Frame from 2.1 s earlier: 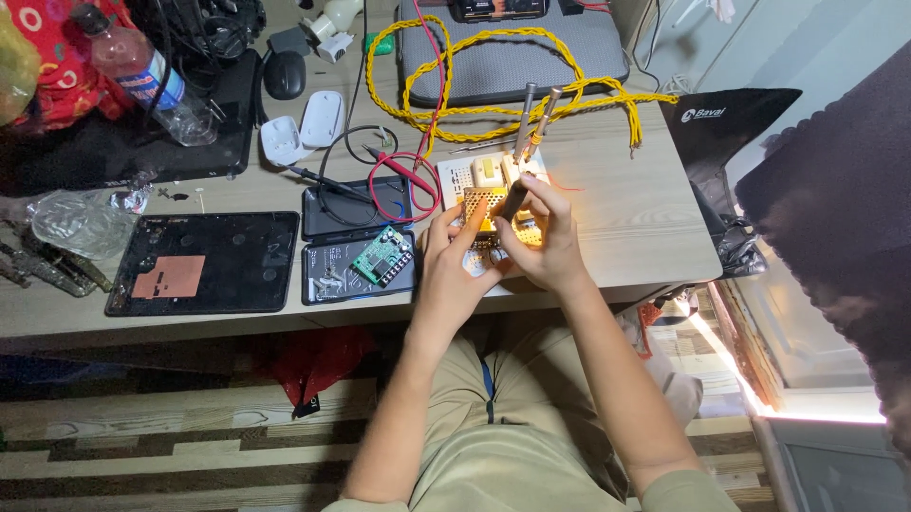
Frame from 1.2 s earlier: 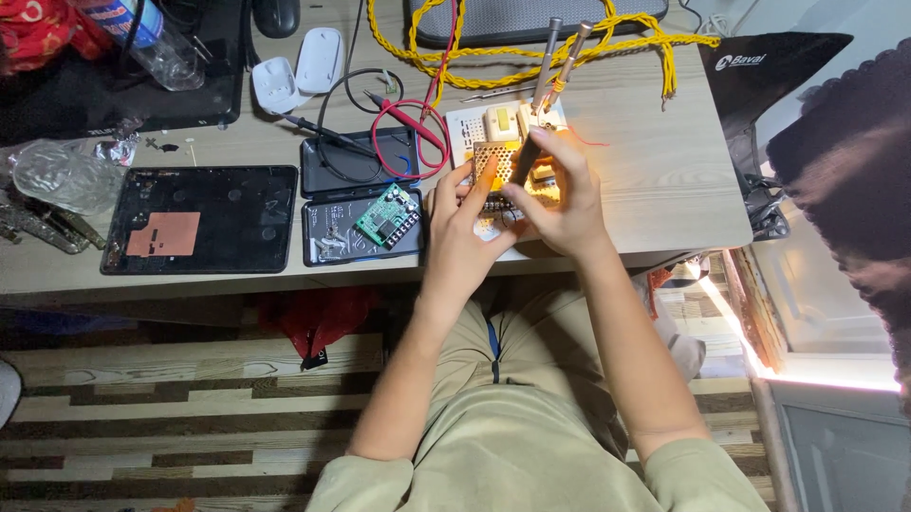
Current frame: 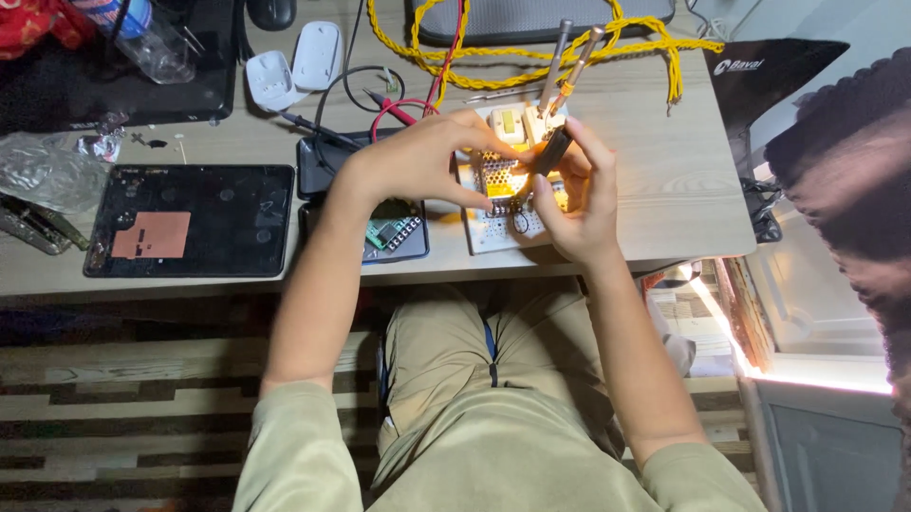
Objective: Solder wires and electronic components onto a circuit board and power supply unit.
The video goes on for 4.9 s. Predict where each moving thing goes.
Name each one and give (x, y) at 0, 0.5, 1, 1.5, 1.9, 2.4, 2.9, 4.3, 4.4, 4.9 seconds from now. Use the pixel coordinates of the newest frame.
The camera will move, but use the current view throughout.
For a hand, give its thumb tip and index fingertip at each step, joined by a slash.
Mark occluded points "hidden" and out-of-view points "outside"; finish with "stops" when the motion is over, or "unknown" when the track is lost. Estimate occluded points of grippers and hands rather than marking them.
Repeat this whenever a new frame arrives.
black-handled screwdriver: (548, 156) (540, 161) (548, 156) (549, 153) (546, 154) (539, 154) (536, 160) (615, 131) (623, 129) (634, 129)
perforated metal power supply unit: (501, 176) (489, 172) (491, 172) (491, 172) (491, 170) (491, 174) (481, 171) (474, 165) stops
left hand: (495, 209)/(510, 155) (473, 208)/(504, 135) (474, 209)/(502, 135) (476, 210)/(504, 133) (477, 208)/(503, 131) (505, 213)/(504, 169) (499, 218)/(497, 200) (490, 205)/(487, 205) (490, 204)/(489, 204) (519, 199)/(515, 197)
right hand: (533, 176)/(571, 120) (521, 181)/(559, 128) (531, 177)/(569, 119) (536, 173)/(576, 114) (522, 184)/(566, 122) (525, 180)/(562, 119) (514, 184)/(551, 126) (593, 135)/(668, 99) (602, 131)/(677, 101) (618, 128)/(693, 102)

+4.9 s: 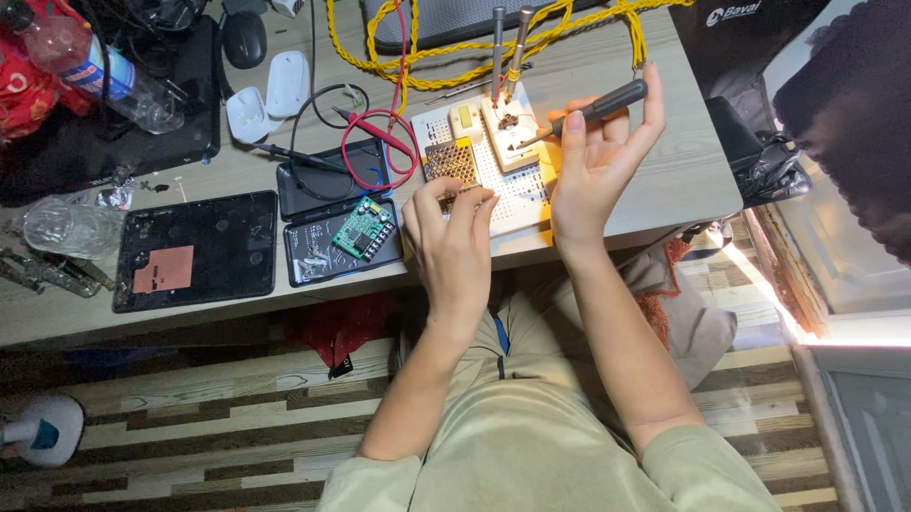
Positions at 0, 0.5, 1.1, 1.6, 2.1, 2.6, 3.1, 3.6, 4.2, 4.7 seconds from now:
black-handled screwdriver: (595, 110) (611, 111) (617, 108) (626, 104) (624, 107) (516, 171) (518, 165) (502, 173) (453, 176) (484, 173)
perforated metal power supply unit: (451, 166) (448, 167) (455, 169) (469, 169) (469, 169) (469, 177) (471, 177) stops
left hand: (491, 197)/(486, 195) (534, 195)/(525, 197) (532, 200)/(526, 197) (277, 227)/(275, 226) (243, 251)/(246, 243) (489, 226)/(455, 175) (496, 222)/(461, 176) (498, 222)/(461, 176) (506, 226)/(470, 191) (502, 226)/(471, 191)
right hand: (577, 112)/(652, 72) (595, 112)/(669, 79) (595, 110)/(674, 83) (608, 105)/(668, 88) (606, 108)/(670, 91) (503, 183)/(540, 132) (502, 178)/(542, 129) (490, 189)/(521, 140) (448, 188)/(433, 149) (459, 183)/(479, 145)

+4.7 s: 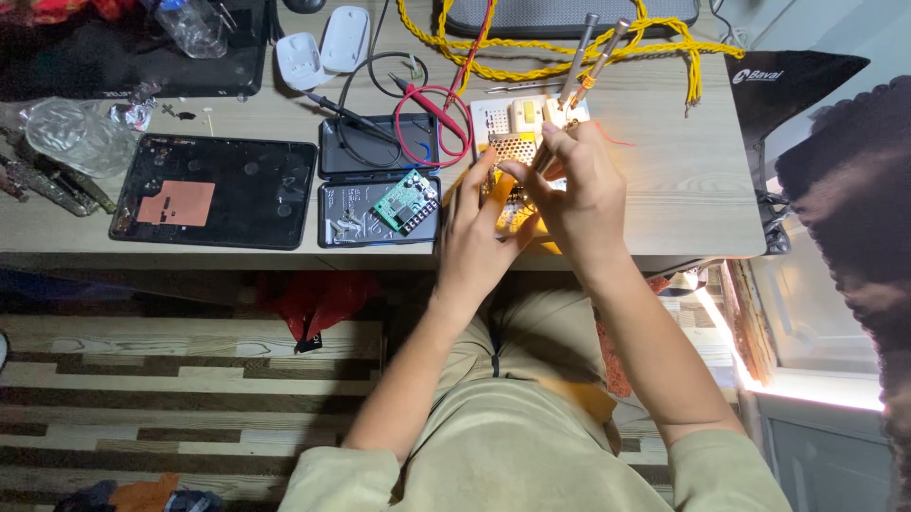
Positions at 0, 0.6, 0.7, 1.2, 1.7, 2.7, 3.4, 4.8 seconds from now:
black-handled screwdriver: (542, 158) (548, 163) (543, 162) (551, 196) (575, 189) (558, 187) (556, 181) (548, 191)
perforated metal power supply unit: (512, 162) (518, 170) (519, 172) (528, 193) (537, 203) (534, 204) (532, 204) (525, 196)
left hand: (537, 215)/(514, 175) (541, 219)/(520, 176) (542, 218)/(515, 172) (545, 231)/(522, 186) (534, 236)/(527, 192) (538, 244)/(526, 194) (537, 246)/(524, 195) (539, 239)/(522, 210)
right hand: (512, 164)/(546, 128) (524, 167)/(555, 133) (532, 172)/(551, 138) (528, 210)/(574, 183) (557, 210)/(610, 175) (540, 192)/(571, 157) (539, 189)/(571, 163) (536, 205)/(558, 175)

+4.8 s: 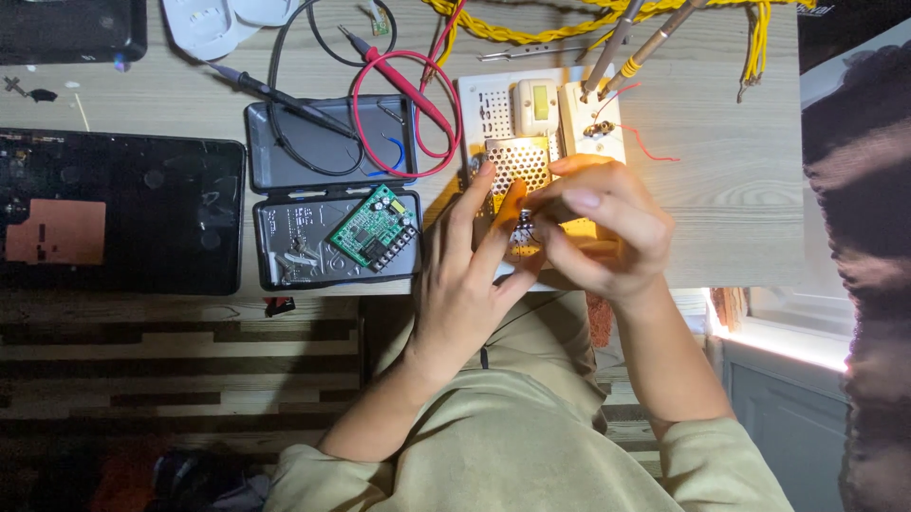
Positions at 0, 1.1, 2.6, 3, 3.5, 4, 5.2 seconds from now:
black-handled screwdriver: (558, 208) (555, 214) (567, 127) (565, 123) (584, 128) (565, 123) (577, 128)
perforated metal power supply unit: (518, 176) (518, 175) (516, 135) stops
left hand: (537, 246)/(517, 212) (529, 251)/(519, 191) (542, 211)/(519, 158) (535, 210)/(514, 154) (539, 214)/(518, 154) (535, 216)/(520, 158) (531, 212)/(517, 167)
right hand: (538, 217)/(578, 198) (518, 242)/(583, 199) (529, 157)/(598, 62) (543, 143)/(601, 61) (557, 145)/(615, 64) (554, 143)/(602, 63) (551, 152)/(600, 79)

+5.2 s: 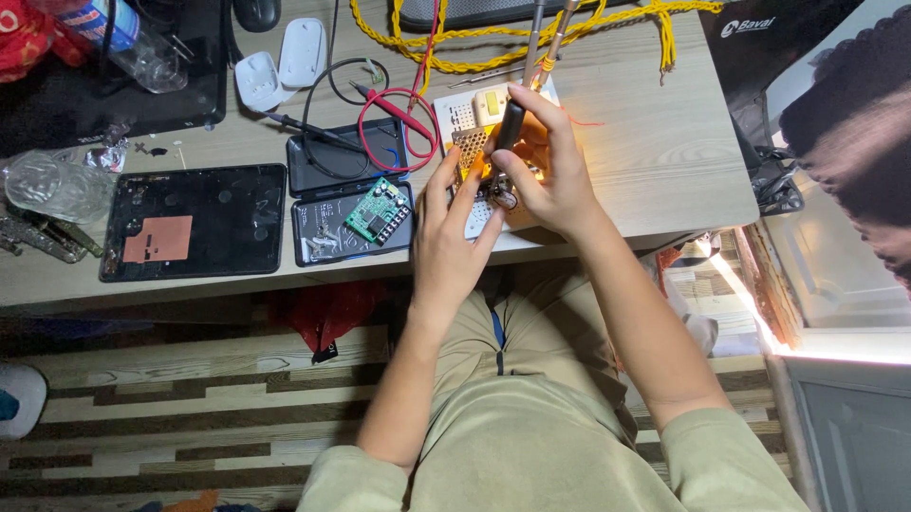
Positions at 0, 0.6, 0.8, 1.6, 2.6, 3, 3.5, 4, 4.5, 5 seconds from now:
black-handled screwdriver: (508, 131) (529, 117) (538, 111) (556, 135) (548, 179) (510, 258) (549, 244) (576, 209) (577, 147) (549, 138)
left hand: (500, 207)/(482, 173) (499, 219)/(480, 182) (484, 214)/(477, 199) (487, 212)/(482, 209) (247, 227)/(254, 222) (482, 301)/(448, 238) (346, 230)/(314, 206) (196, 211)/(188, 189) (383, 186)/(354, 151) (459, 230)/(402, 176)
right hand: (498, 153)/(512, 94) (513, 139)/(542, 80) (521, 132)/(557, 71) (532, 133)/(542, 91) (527, 193)/(533, 199) (468, 269)/(481, 264) (556, 221)/(514, 212) (575, 210)/(592, 160) (573, 147)/(617, 103) (529, 148)/(578, 103)

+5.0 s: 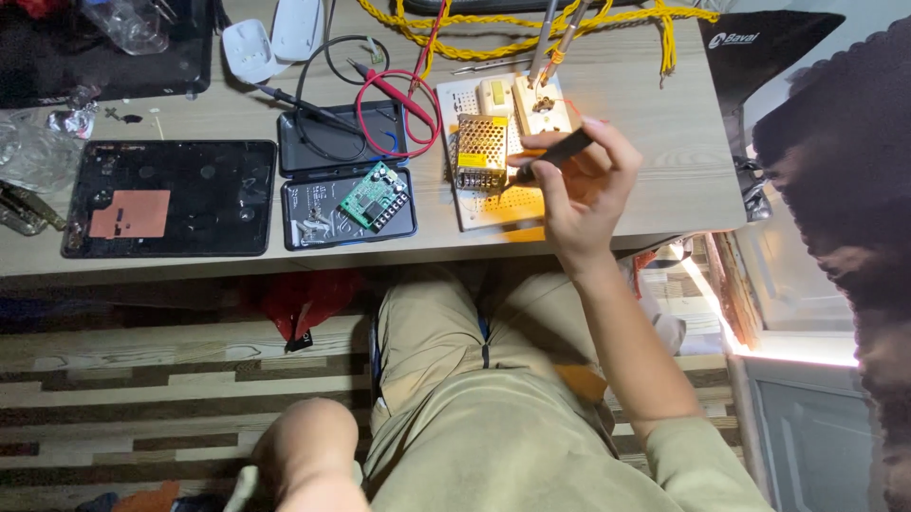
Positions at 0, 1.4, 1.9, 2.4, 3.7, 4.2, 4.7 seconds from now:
black-handled screwdriver: (558, 152) (505, 147) (496, 150) (504, 145) (495, 136) (486, 142) (495, 135)
left hand: (462, 241)/(407, 183) (502, 192)/(469, 151) (499, 202)/(470, 172) (500, 194)/(470, 171) (487, 206)/(469, 172) (492, 198)/(466, 178) (488, 199)/(461, 164)
right hand: (536, 160)/(590, 120) (482, 155)/(515, 111) (471, 151)/(487, 114) (476, 153)/(508, 107) (475, 152)/(500, 101) (465, 159)/(484, 109) (473, 154)/(499, 98)

